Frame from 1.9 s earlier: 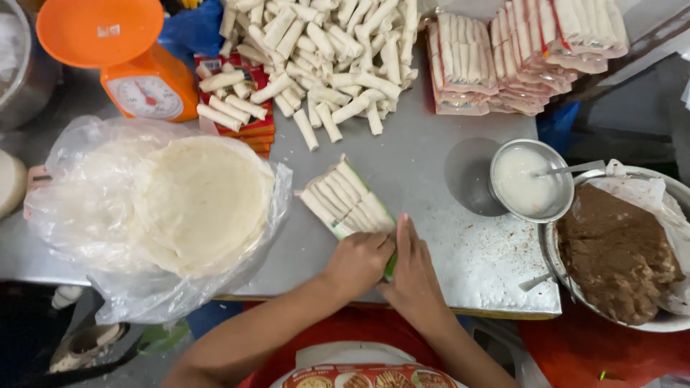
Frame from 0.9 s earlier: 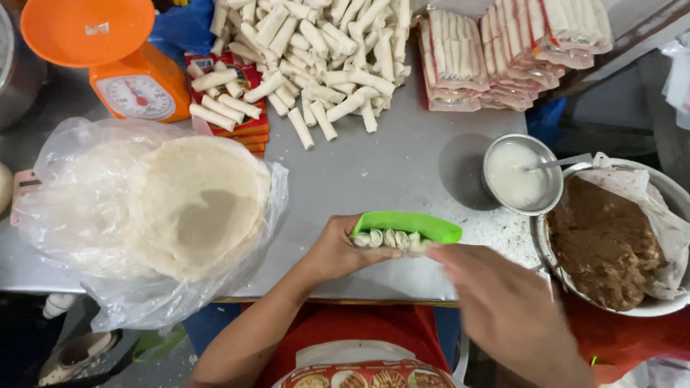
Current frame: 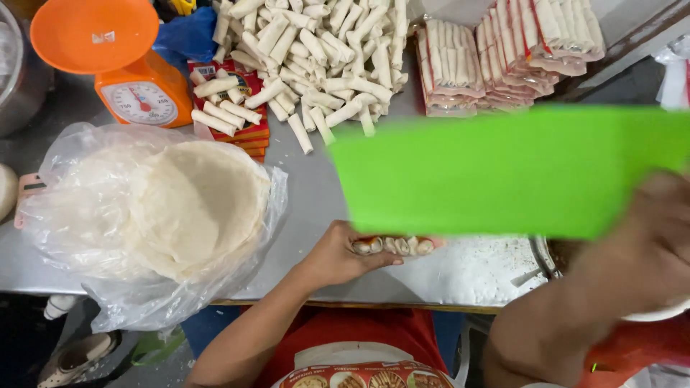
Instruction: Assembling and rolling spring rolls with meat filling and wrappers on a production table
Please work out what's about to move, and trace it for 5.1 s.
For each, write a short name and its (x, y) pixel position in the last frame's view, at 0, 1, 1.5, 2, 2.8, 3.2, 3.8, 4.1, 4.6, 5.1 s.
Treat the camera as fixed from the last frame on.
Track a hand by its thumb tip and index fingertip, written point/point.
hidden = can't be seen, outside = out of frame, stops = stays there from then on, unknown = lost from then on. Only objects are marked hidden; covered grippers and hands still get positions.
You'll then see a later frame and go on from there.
green plastic sheet: hidden (368, 171) (368, 171) (368, 171) (332, 66) (317, 93) stops
plastic pack of spring rolls: (392, 246) (90, 13) (96, 29) (96, 37) stops
single wrapper / spring roll: hidden hidden hidden hidden hidden hidden hidden hidden (392, 247) (416, 239)
thin bunch of round wrappers: hidden hidden hidden hidden (209, 198) (401, 179) (400, 221) (398, 221) (362, 245) (330, 247)
left hand: (398, 263)/(377, 254) outside (42, 37)/(38, 33) outside (163, 181)/(163, 175) (343, 190)/(347, 192) (356, 231)/(357, 223) (361, 246)/(350, 214) (348, 221)/(351, 218) (298, 210)/(298, 202)

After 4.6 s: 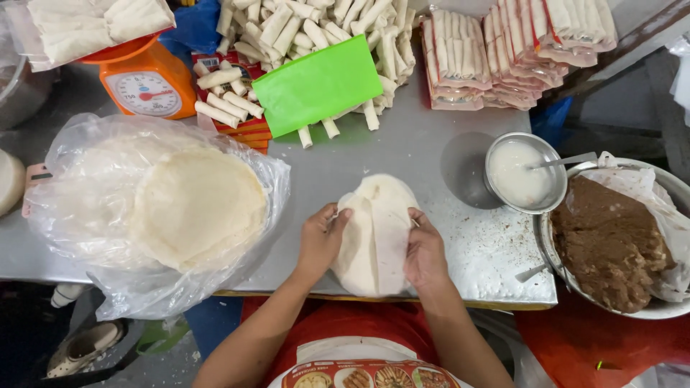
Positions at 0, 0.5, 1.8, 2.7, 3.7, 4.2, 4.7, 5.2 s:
single wrapper / spring roll: (392, 239) (415, 231) (379, 225) stops
thin bunch of round wrappers: (361, 237) (329, 238) (208, 194) stops
left hand: (348, 213)/(351, 210) (298, 201)/(298, 193) (372, 264)/(377, 255) (369, 268)/(375, 259) (354, 274)/(372, 259) (354, 270)/(371, 258) (358, 272)/(370, 258) (359, 274)/(370, 261)
right hand: (402, 237)/(406, 216) (444, 195)/(440, 203) (506, 175)/(526, 148) (363, 219)/(362, 188) (510, 175)/(536, 156) (400, 225)/(414, 192) (505, 173)/(526, 160) (369, 215)/(367, 184)

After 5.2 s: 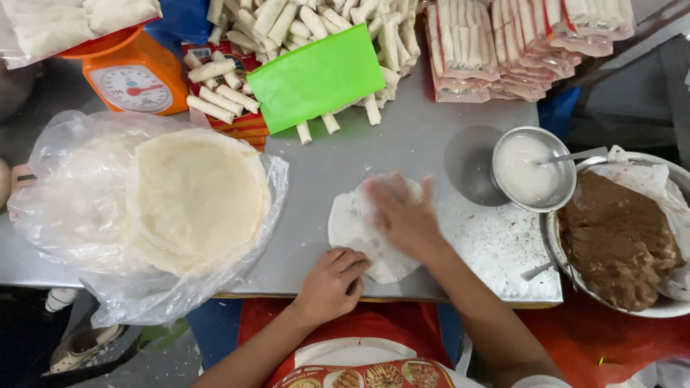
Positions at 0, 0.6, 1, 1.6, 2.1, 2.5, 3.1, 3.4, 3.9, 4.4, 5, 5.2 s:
single wrapper / spring roll: (372, 228) (372, 228) (372, 228) (372, 228) (372, 228) (372, 228) (372, 228) (372, 228) (392, 209) (383, 204) (379, 213) (384, 209)
metal fork: hidden hidden hidden hidden hidden (577, 226) (417, 239) (420, 241) (519, 250) (624, 258) stops
dollop of meat filling: hidden hidden hidden hidden hidden (543, 209) (372, 241) (372, 241) hidden hidden hidden hidden
left hand: (360, 276)/(372, 263) (356, 270)/(370, 257) (366, 268)/(374, 257) (367, 271)/(379, 257) (368, 269)/(379, 256) (360, 269)/(379, 256) (366, 266)/(371, 268) (369, 265)/(373, 266) (378, 222)/(383, 209) (371, 238)/(382, 218) (346, 227)/(349, 217) (353, 221)/(354, 213)
right hand: (370, 216)/(368, 183) (388, 217)/(399, 181) (545, 258)/(554, 257) (636, 263)/(660, 235) (588, 226)/(615, 216) (627, 271)/(591, 236) (456, 253)/(429, 246) (454, 256)/(430, 249) (619, 245)/(620, 246) (379, 238)/(378, 227) (406, 252)/(398, 229) (411, 235)/(405, 230)

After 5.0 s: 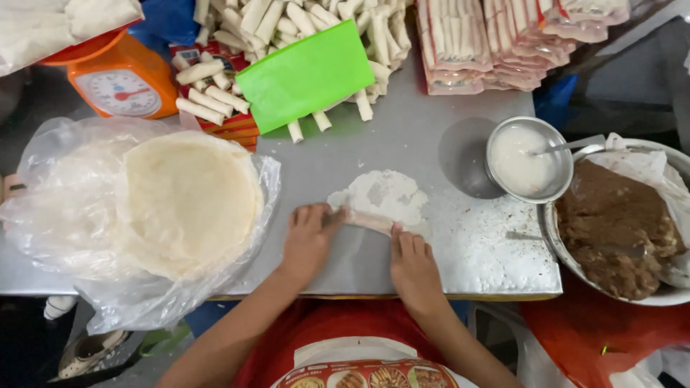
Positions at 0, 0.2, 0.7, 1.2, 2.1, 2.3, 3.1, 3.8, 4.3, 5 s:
plastic pack of spring rolls: (65, 28) (65, 28) (65, 28) (65, 28) (65, 28) (65, 28) (65, 28) (65, 28) (68, 22) (246, 138)
single wrapper / spring roll: (375, 210) (380, 206) (367, 220) (374, 219) (372, 212) (376, 209) (378, 193) (409, 174) stops
left hand: (341, 225)/(344, 215) (348, 219)/(350, 211) (322, 251)/(338, 235) (361, 247)/(370, 234) (368, 234)/(364, 225) (368, 215)/(363, 213) (371, 197)/(370, 191) (27, 103)/(28, 92) outside/(3, 35) (206, 118)/(211, 135)
right hand: (402, 249)/(394, 226) (407, 232)/(401, 226) (381, 260)/(369, 236) (382, 254)/(378, 236) (380, 235)/(373, 222) (385, 216)/(379, 213) (385, 200)/(381, 187) (414, 215)/(431, 183) (419, 250)/(455, 226) (419, 251)/(446, 224)

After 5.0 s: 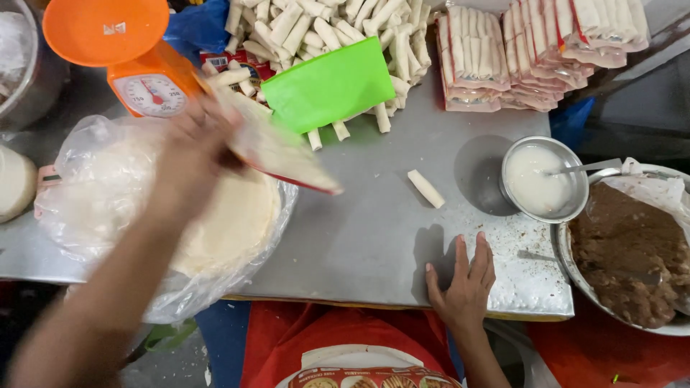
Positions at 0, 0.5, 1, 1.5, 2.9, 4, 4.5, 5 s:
plastic pack of spring rolls: (272, 145) (349, 202) (350, 199) (358, 190) (359, 188) (353, 185) (357, 188) (297, 282)
single wrapper / spring roll: (426, 189) (426, 189) (426, 189) (426, 189) (424, 188) (372, 227) hidden hidden
spring roll: hidden hidden hidden hidden (433, 117) (455, 124) stops
left hand: (236, 125)/(239, 142) (347, 277)/(344, 255) (337, 246)/(338, 235) (356, 246)/(345, 220) (363, 227)/(357, 193) (358, 231)/(363, 194) (350, 261)/(354, 234) (253, 307)/(282, 302)
right hand: (431, 265)/(460, 239) (394, 281)/(383, 273) (359, 248)/(351, 246) (371, 237)/(370, 234) (430, 204)/(438, 187) (382, 241)/(380, 220) (365, 240)/(364, 202) (273, 343)/(277, 335)

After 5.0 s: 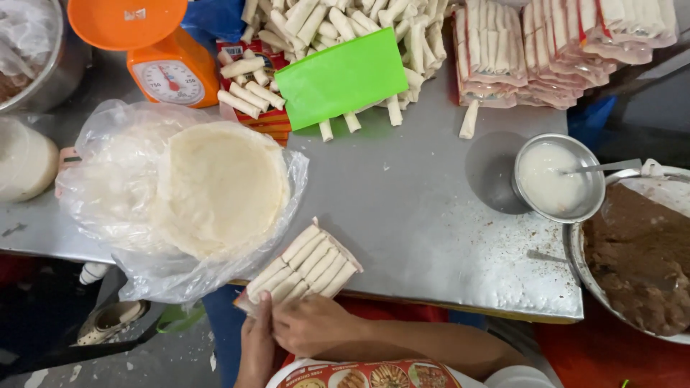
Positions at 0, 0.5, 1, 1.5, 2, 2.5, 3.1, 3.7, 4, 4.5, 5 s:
plastic pack of spring rolls: (304, 272) (235, 211) outside (121, 3) (122, 22) stops
thin bunch of round wrappers: (226, 186) (226, 186) (226, 186) (226, 186) (226, 186) (226, 186) (382, 194) (417, 213) (415, 215) (409, 221) (425, 220)
left hand: (261, 295)/(289, 292) (166, 237)/(164, 197) (70, 32)/outside (47, 4)/(53, 9) (9, 28)/(54, 47) (141, 144)/(148, 130) (351, 163)/(351, 171) (365, 226)/(368, 216) (375, 232)/(377, 218) (365, 228)/(376, 214) (385, 236)/(395, 210)
right hand: (279, 331)/(282, 323) (410, 276)/(407, 256) (450, 265)/(451, 254) (451, 265)/(451, 253) (454, 263)/(452, 251) (454, 262)/(453, 250) (412, 257)/(415, 239) (376, 243)/(380, 232) (405, 228)/(397, 227) (424, 225)/(417, 225) (397, 233)/(393, 231)

